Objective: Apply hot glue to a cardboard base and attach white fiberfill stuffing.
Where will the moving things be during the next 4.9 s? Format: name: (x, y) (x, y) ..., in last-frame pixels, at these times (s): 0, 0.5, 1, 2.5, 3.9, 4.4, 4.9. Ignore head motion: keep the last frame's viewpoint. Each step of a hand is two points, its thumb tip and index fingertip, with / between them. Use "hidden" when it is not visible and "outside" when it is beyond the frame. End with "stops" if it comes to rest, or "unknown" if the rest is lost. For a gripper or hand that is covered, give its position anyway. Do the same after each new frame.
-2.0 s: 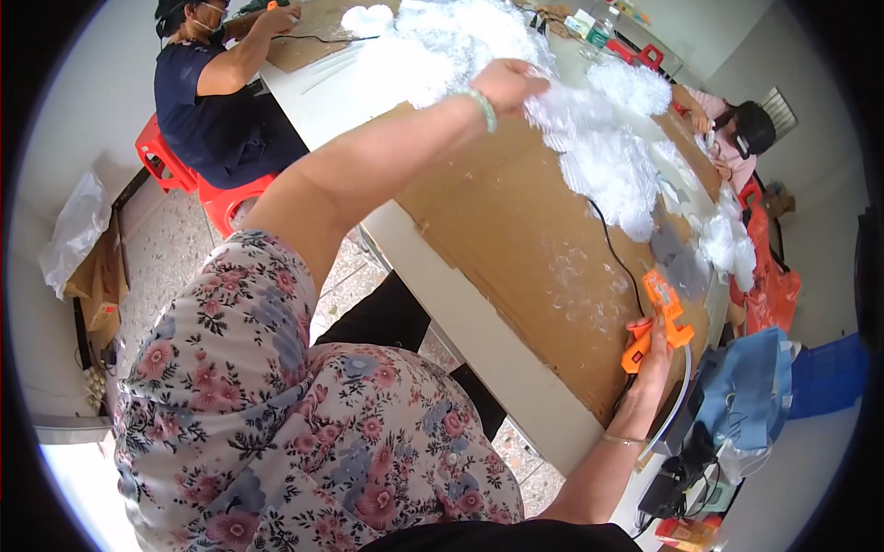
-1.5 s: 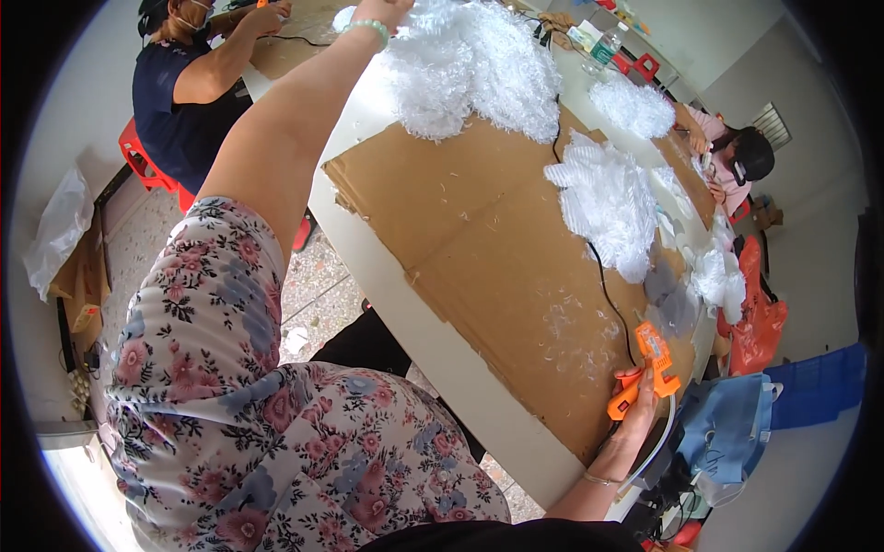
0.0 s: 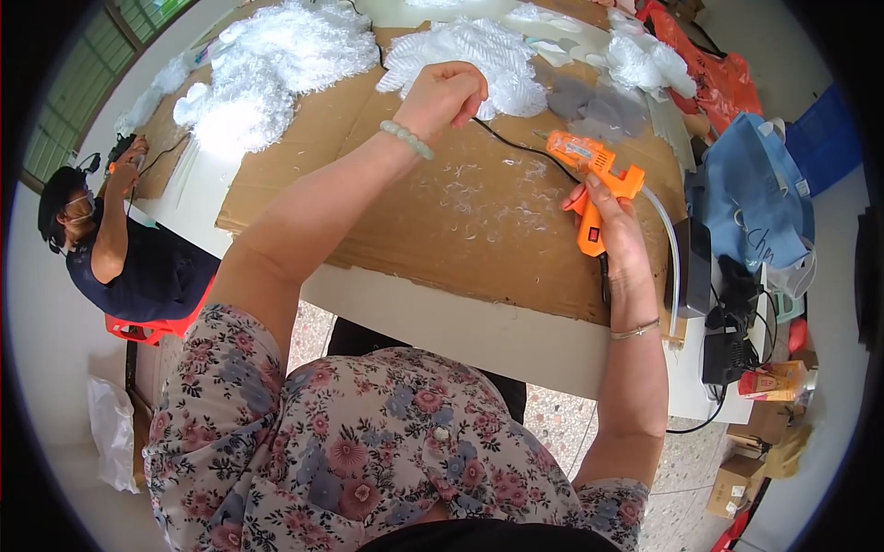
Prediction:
orange hot glue gun: (597, 171) (615, 162) (599, 162) (593, 166) hidden (600, 172) (595, 168)
white fluffy ribbed fabric piece: hidden hidden hidden hidden hidden (499, 67) (505, 49)
left hand: (475, 88)/(481, 97) (542, 143)/(529, 166) (560, 188)/(544, 205) (543, 203)/(527, 209) (386, 46)/(401, 39) (486, 41)/(494, 36) (513, 23)/(511, 21)
right hand: (595, 174)/(577, 165) (596, 176)/(587, 162) (566, 196)/(567, 173) (558, 197)/(562, 192) unknown

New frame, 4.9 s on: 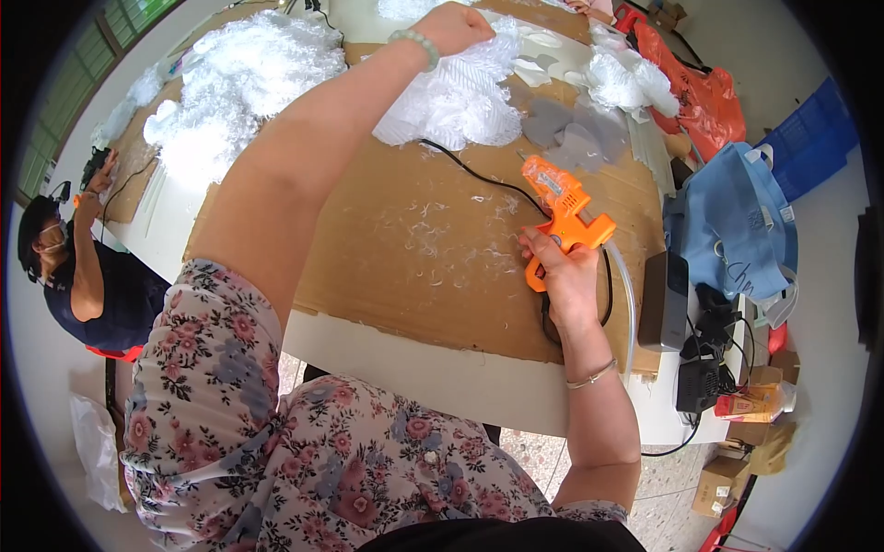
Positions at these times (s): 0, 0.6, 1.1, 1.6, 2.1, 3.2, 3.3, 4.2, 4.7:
orange hot glue gun: (564, 207) (581, 210) (571, 210) (564, 212) (574, 215) (615, 208) (624, 208) (633, 238) (623, 245)
white fluffy ribbed fabric piece: (477, 66) (450, 153) (365, 170) (402, 233) (407, 221) (411, 230) (414, 230) (397, 222) (397, 222)
translucent gray mesh piece: hidden hidden hidden hidden hidden hidden hidden (553, 142) (520, 128)
left hand: (486, 38)/(484, 35) (457, 99)/(460, 101) (367, 115)/(377, 117) (378, 207)/(386, 189) (420, 243)/(430, 230) (391, 226)/(399, 214) (392, 225)/(399, 214) (543, 185)/(518, 149) (515, 121)/(521, 117)
right hand: (532, 233)/(531, 226) (546, 220)/(552, 199) (541, 228)/(544, 207) (537, 230)/(540, 207) (543, 230)/(548, 210) (580, 220)/(589, 192) (587, 219)/(596, 191) (594, 248)/(608, 217) (588, 253)/(600, 227)

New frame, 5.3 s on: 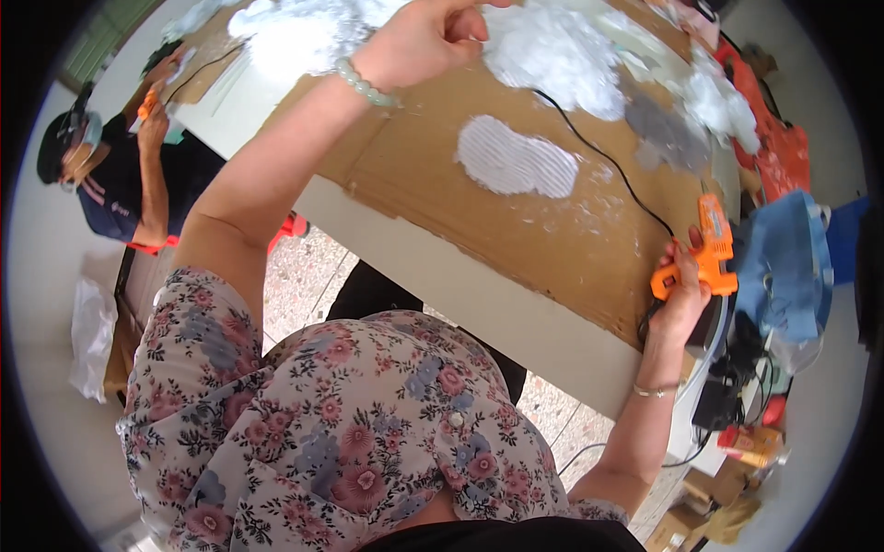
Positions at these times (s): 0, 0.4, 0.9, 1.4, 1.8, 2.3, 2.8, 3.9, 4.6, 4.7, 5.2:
orange hot glue gun: (711, 248) (715, 254) (710, 251) (707, 247) (703, 244) (708, 247) (712, 253) (709, 248) (661, 169) (653, 173) (685, 202)
translucent gray mesh piece: (506, 33) (431, 18) (527, 146) (531, 162) (514, 152) (493, 140) (493, 147) (506, 136) (536, 181) stops
left hand: (477, 47)/(504, 16) (411, 24)/outside (535, 124)/(551, 123) (556, 135)/(561, 135) (544, 188)/(550, 181) (530, 200)/(544, 190) (531, 211)/(548, 194) (540, 188)/(549, 186) (525, 199)/(527, 194) (518, 225)/(520, 217) (518, 258)/(530, 238)
right hand: (683, 248)/(691, 230) (683, 250)/(694, 233) (681, 251)/(690, 233) (678, 250)/(688, 231) (678, 249)/(685, 230) (677, 252)/(687, 234) (681, 261)/(690, 241) (678, 255)/(691, 235) (627, 191)/(632, 161) (622, 197)/(627, 168) (656, 234)/(656, 210)

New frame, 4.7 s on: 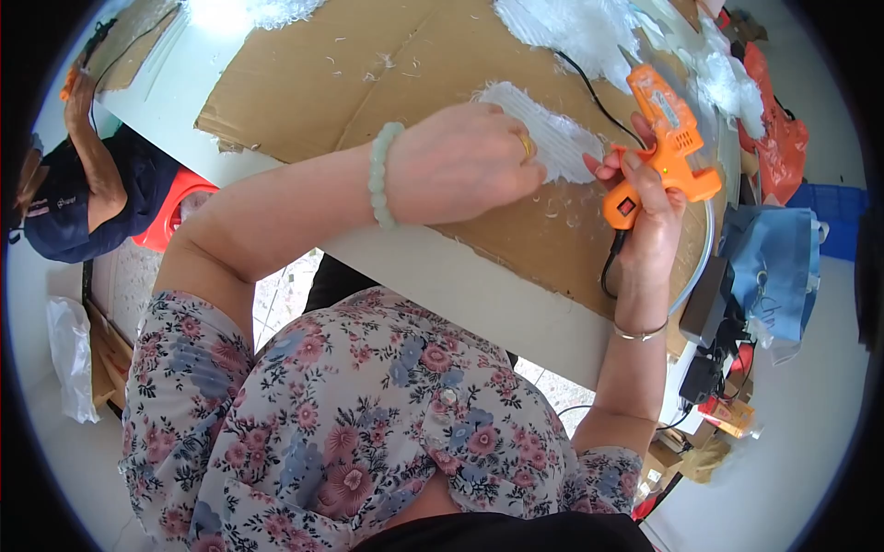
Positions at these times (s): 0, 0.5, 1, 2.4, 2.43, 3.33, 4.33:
orange hot glue gun: (667, 135) (699, 173) (662, 199) (633, 161) (632, 158) (624, 159) (599, 133)
left hand: (510, 180)/(513, 170) (510, 216)/(523, 194) (520, 209)/(526, 184) (522, 213)/(510, 189) (522, 213)/(510, 189) (511, 221)/(522, 193) (513, 228)/(525, 198)
right hand: (631, 157)/(635, 121) (666, 203)/(664, 172) (643, 230)/(646, 221) (622, 200)/(635, 188) (620, 197)/(633, 185) (614, 203)/(622, 189) (593, 176)/(604, 167)

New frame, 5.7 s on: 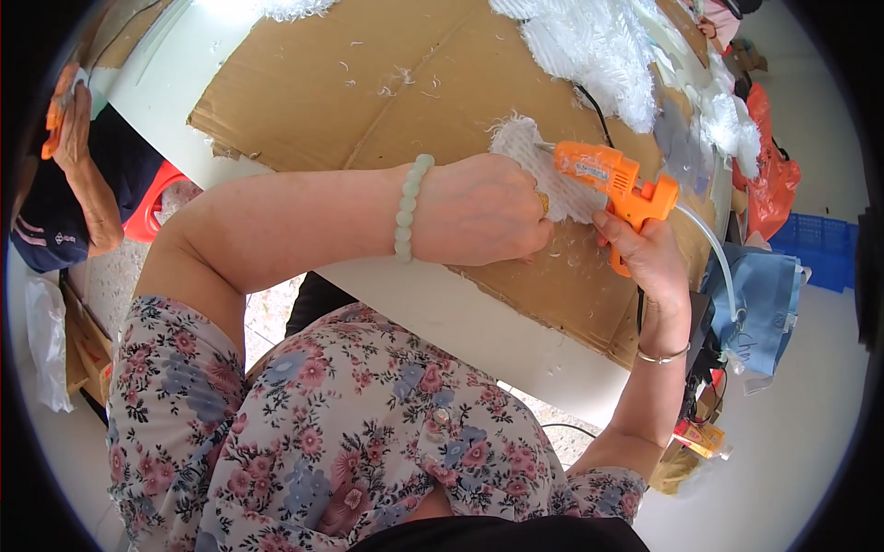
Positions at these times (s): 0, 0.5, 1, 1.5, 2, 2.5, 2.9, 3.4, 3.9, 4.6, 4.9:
orange hot glue gun: (613, 177) (597, 168) (617, 186) (622, 197) (656, 201) (662, 223) (634, 227) (619, 216) (644, 234) (689, 251) (648, 236)
left hand: (507, 251)/(518, 224) (510, 249)/(520, 222) (510, 247)/(518, 221) (509, 246)/(518, 218) (510, 243)/(519, 220) (523, 238)/(513, 218) (512, 236)/(519, 211) (513, 232)/(526, 208) (514, 233)/(526, 207) (530, 232)/(527, 206) (513, 227)/(534, 201)
right hand: (597, 216)/(605, 207) (584, 208)/(593, 197) (598, 226)/(609, 219) (602, 234)/(612, 222) (634, 232)/(642, 223) (640, 252)/(643, 246) (613, 262)/(623, 255) (600, 247)/(610, 240) (621, 260)/(631, 254) (658, 276)/(665, 268) (626, 266)/(631, 262)

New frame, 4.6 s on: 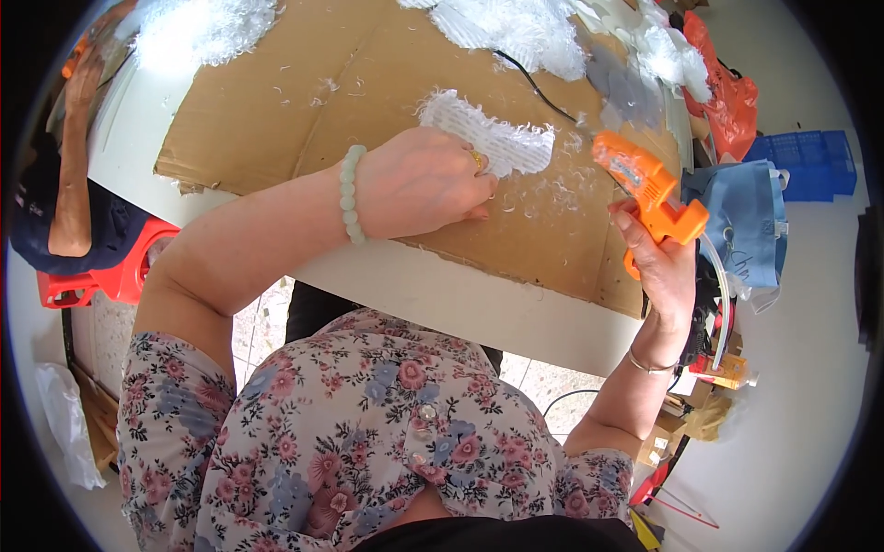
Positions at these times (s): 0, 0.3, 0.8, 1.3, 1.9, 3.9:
orange hot glue gun: (646, 182) (603, 182) (598, 174) (596, 180) (588, 186) (561, 170)
left hand: (475, 209)/(464, 185) (459, 210)/(472, 179) (470, 206)/(463, 182) (466, 203)/(458, 182) (462, 204)/(456, 179) (458, 203)/(452, 175)
right hand: (621, 217)/(627, 207) (589, 218)/(594, 213) (590, 206)/(594, 200) (588, 216)/(594, 210) (576, 224)/(586, 219) (559, 209)/(567, 198)

